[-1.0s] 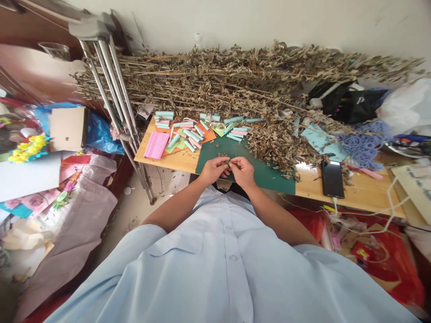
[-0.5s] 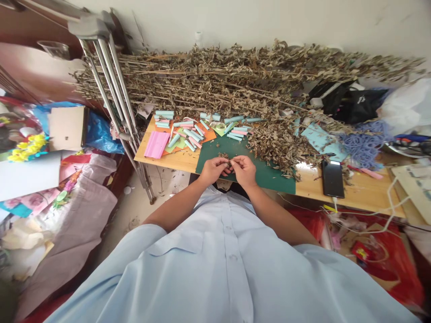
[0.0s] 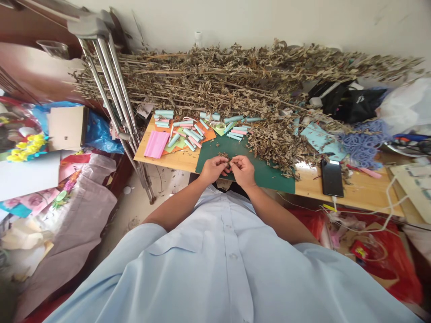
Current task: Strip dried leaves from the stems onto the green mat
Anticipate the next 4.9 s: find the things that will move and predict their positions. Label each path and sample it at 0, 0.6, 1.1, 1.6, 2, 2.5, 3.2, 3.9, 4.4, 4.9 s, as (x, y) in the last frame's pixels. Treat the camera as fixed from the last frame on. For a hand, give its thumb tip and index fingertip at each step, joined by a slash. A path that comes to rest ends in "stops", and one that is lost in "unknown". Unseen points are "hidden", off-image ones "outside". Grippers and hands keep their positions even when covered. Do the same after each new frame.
right hand: (230, 163)/(233, 160) (235, 159)/(239, 159) (231, 162)/(234, 161) (232, 162)/(235, 160) (235, 160)/(238, 159) (230, 181)/(230, 179) (232, 164)/(233, 158) (234, 163)/(236, 159) (236, 162)/(239, 159) (232, 161)/(235, 160)

